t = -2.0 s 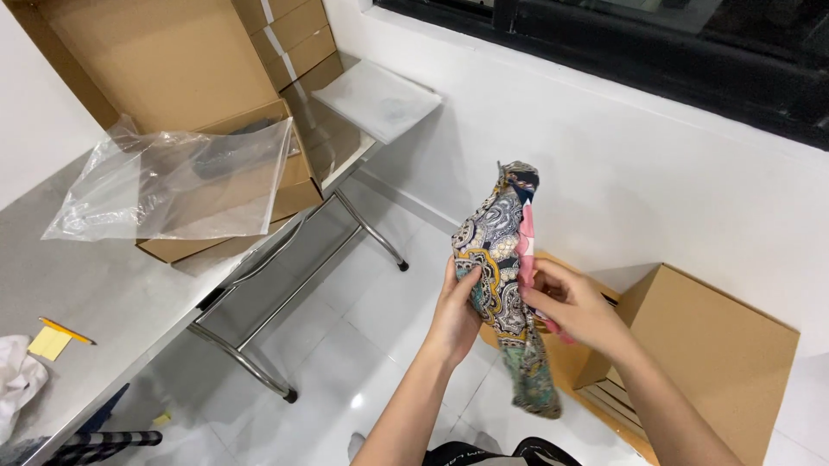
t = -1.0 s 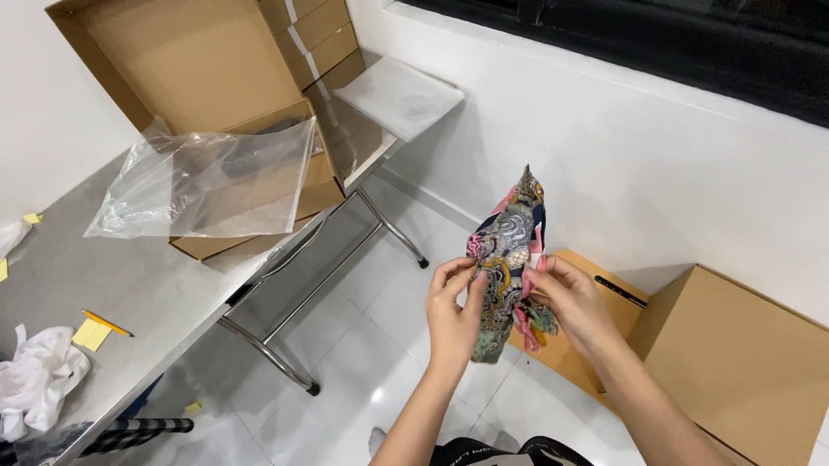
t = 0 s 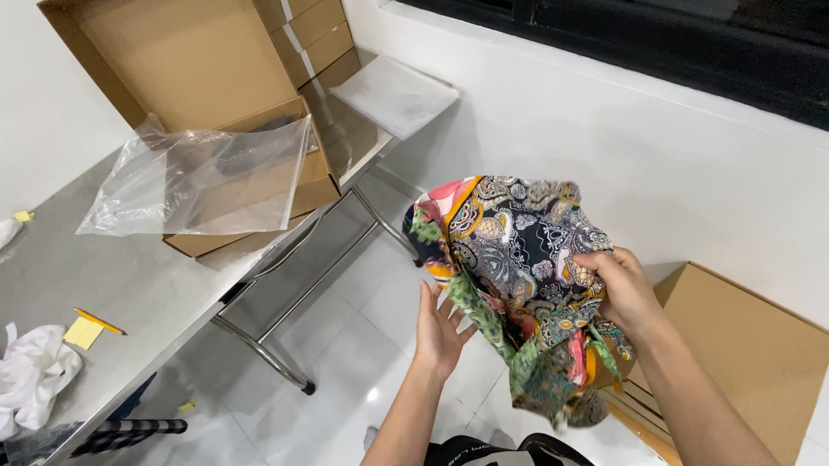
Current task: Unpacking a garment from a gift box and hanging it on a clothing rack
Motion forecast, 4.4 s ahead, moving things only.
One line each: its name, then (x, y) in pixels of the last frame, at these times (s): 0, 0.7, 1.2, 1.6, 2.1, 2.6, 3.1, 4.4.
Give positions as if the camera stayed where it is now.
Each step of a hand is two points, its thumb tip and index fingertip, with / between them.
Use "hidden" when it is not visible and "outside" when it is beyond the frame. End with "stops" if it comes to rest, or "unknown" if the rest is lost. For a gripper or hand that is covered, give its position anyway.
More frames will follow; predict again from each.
colorful patterned garment: (518, 272) (555, 273) (481, 297) (491, 274) (542, 271) (544, 251) (400, 286) (135, 387)
left hand: (424, 287)/(442, 290) (438, 298)/(439, 308) (368, 266)/(366, 249) (425, 342)/(429, 333) (432, 310)/(434, 324) (421, 319)/(429, 303) (397, 208)/(404, 159) outside
right hand: (560, 266)/(567, 271) (668, 230)/(644, 225) (556, 228)/(566, 236) (544, 179)/(541, 182) (590, 175)/(566, 167) (631, 145)/(617, 150) (419, 232)/(422, 244) (61, 295)/(71, 303)

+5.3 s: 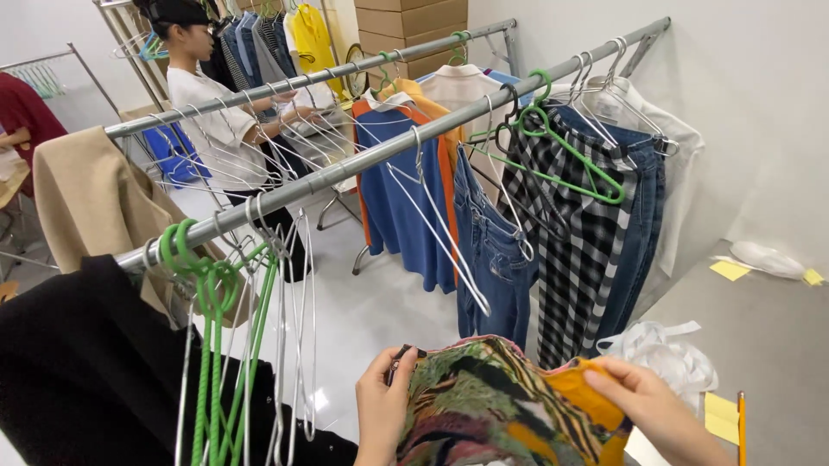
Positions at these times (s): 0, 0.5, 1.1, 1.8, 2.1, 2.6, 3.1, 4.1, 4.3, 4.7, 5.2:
colorful patterned garment: (499, 408) (469, 365) (469, 365) (541, 365) (546, 352) (540, 352) (553, 422) outside outside outside outside
silver wire hanger: (593, 123) (593, 123) (593, 123) (593, 123) (593, 120) (638, 157) (636, 288) (487, 458) (538, 408) (547, 399) (546, 387)
left hand: (412, 352)/(418, 361) (439, 310)/(442, 322) (444, 310)/(447, 320) (537, 321)/(536, 332) (541, 313)/(540, 325) (536, 312)/(536, 318) (550, 349)/(555, 362) outside outside outside outside
right hand: (584, 373)/(561, 376) (535, 315)/(520, 315) (571, 198)/(566, 180) (601, 165)/(594, 162) (593, 164)/(583, 166) (670, 209)/(661, 219) (694, 410)/(692, 427) (555, 442)/outside (591, 420)/(589, 454) (620, 456)/(588, 464) (647, 451)/(609, 458)

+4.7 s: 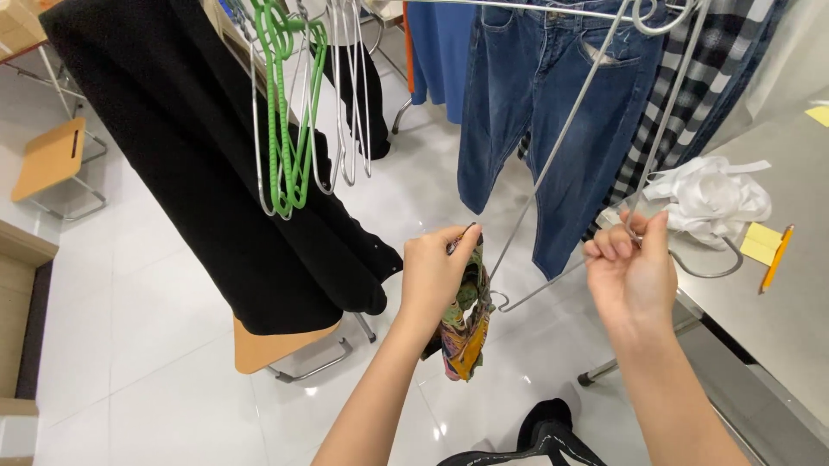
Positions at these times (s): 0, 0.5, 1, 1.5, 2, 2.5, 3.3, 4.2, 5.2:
colorful patterned garment: (466, 317) (501, 323) (472, 319) (461, 241) (462, 173) (460, 171) (475, 208) (506, 307) (513, 306)
silver wire hanger: (598, 175) (597, 176) (634, 151) (513, 91) (440, 30) (457, 40) stops
silver wire hanger: (557, 8) (557, 8) (557, 8) (557, 8) (557, 8) outside (570, 28) (633, 172) (561, 256)
left hand: (476, 229)/(464, 257) (490, 233)/(463, 261) (472, 226)/(446, 253) (460, 192)/(457, 211) (453, 112)/(454, 132) (456, 105)/(461, 121) (465, 128)/(466, 150) (506, 233)/(508, 234) (427, 242)/(428, 247)
right hand: (665, 214)/(631, 218) (693, 212)/(651, 220) (708, 189)/(671, 204) (531, 65)/(515, 60) outside outside outside/(588, 4) (663, 226)/(644, 228) (622, 257)/(614, 273)

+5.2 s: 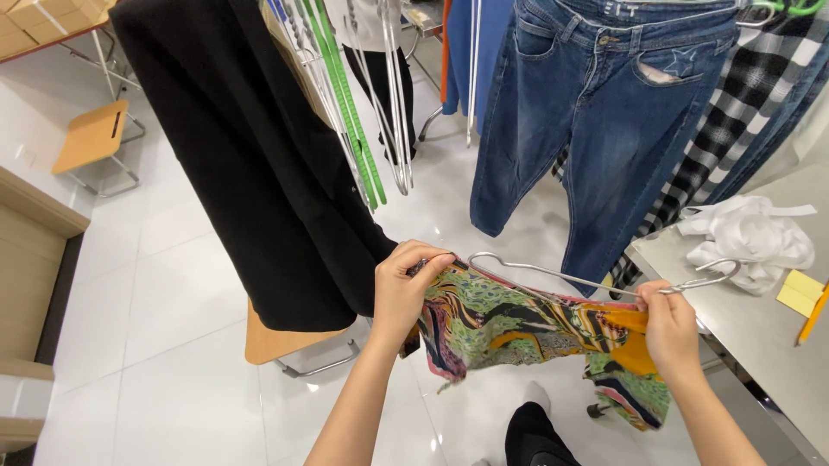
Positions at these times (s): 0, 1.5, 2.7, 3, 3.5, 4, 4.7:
colorful patterned garment: (531, 330) (530, 334) (543, 343) (557, 360) (549, 336) (612, 292) (679, 211)
silver wire hanger: (583, 282) (530, 275) (553, 283) (576, 300) (589, 296) (684, 241) (748, 187)
green plastic hanger: (784, 10) (784, 10) (784, 10) (784, 10) (784, 10) (784, 10) outside
left hand: (450, 256)/(451, 261) (471, 274)/(470, 269) (432, 270)/(435, 257) (423, 270)/(430, 265) (454, 287)/(458, 282) (553, 248)/(566, 241) outside
right hand: (649, 290)/(639, 306) (540, 275)/(541, 263) (646, 308)/(639, 325) (668, 335)/(660, 358) (643, 352)/(619, 353) (711, 315)/(683, 296) (721, 240)/(704, 229)

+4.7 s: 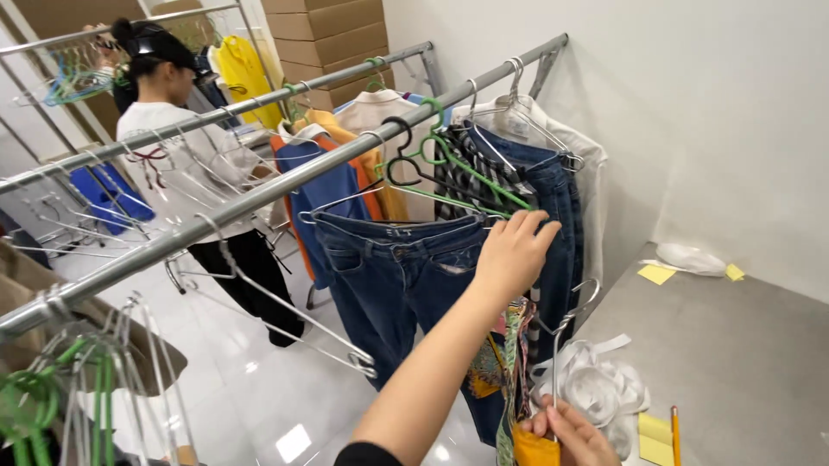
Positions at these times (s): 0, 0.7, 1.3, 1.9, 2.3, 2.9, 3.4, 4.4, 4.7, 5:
colorful patterned garment: (516, 382) (532, 388) (526, 367) (490, 274) (483, 262) (467, 237) (467, 237) (467, 237) (469, 273) (457, 267)
silver wire hanger: (551, 356) (572, 340) (541, 288) (454, 156) (431, 178) (423, 183) (423, 183) (423, 183) (447, 209) (439, 199)
blue jeans with star pocket on a hanger: (408, 298) (408, 298) (408, 298) (408, 298) (408, 298) (373, 318) (372, 315) outside outside outside
black and white checkered pants on a hanger: (486, 181) (494, 243) (467, 257) (433, 228) (415, 228) (448, 263) (448, 263) (448, 263) (434, 305) (433, 280)
green plastic hanger: (466, 175) (445, 160) (435, 176) (401, 192) (402, 200) (373, 193) (373, 193) (373, 193) (409, 232) (402, 221)
black plastic hanger: (421, 181) (395, 189) (407, 187) (391, 202) (394, 206) (380, 193) (380, 193) (380, 193) (389, 213) (396, 229)
left hand: (535, 243)/(554, 225) (502, 237)/(502, 219) (490, 261)/(487, 243) (458, 300)/(466, 272) (471, 295)/(474, 274) (456, 362)/(458, 345) (396, 361)/(399, 353) (471, 338)/(481, 357) (511, 337)/(506, 312) (461, 342)/(452, 324)
right hand: (554, 415)/(537, 404) (586, 392)/(572, 382) (550, 323)/(531, 316) (477, 183)/(460, 179) (458, 194)/(441, 193) (359, 240)/(354, 253) (365, 242)/(351, 247) outside outside (596, 447)/outside

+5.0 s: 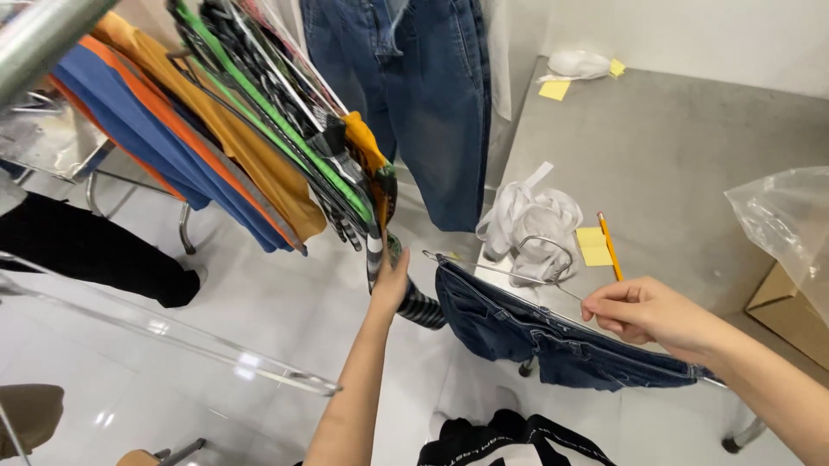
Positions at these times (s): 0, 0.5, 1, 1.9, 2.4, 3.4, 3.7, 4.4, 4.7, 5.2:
colorful patterned garment: (369, 162) (382, 171) (374, 177) (406, 161) (416, 76) (406, 100) stops
silver wire hanger: (311, 71) (311, 55) (307, 83) (315, 43) outside outside outside hidden hidden hidden
blue jeans with star pocket on a hanger: (544, 343) (480, 277) (403, 103) (458, 92) stops
black and white checkered pants on a hanger: (343, 188) (350, 214) (327, 179) (372, 203) (391, 189) (392, 219) (382, 260) stops
green plastic hanger: (272, 123) (283, 124) (286, 160) (288, 121) (288, 121) (288, 121) (288, 121) hidden hidden hidden
black plastic hanger: (266, 136) (271, 127) (279, 172) (273, 135) (273, 135) (273, 135) hidden hidden hidden hidden
clear plastic bag: (784, 227) (784, 227) (784, 227) (784, 227) (784, 227) (784, 227) (784, 227) (784, 227) outside outside
left hand: (404, 247)/(384, 229) (413, 257)/(402, 253) (348, 243)/(374, 216) (429, 286)/(438, 305) (437, 240)/(441, 240) (456, 300)/(451, 277) (526, 355)/(530, 336) outside outside (810, 370)/(806, 362)
right hand: (586, 303)/(586, 325) (469, 176)/(447, 180) outside (338, 53)/(315, 53) outside (452, 252)/(443, 226) (540, 339)/(525, 329) outside outside outside

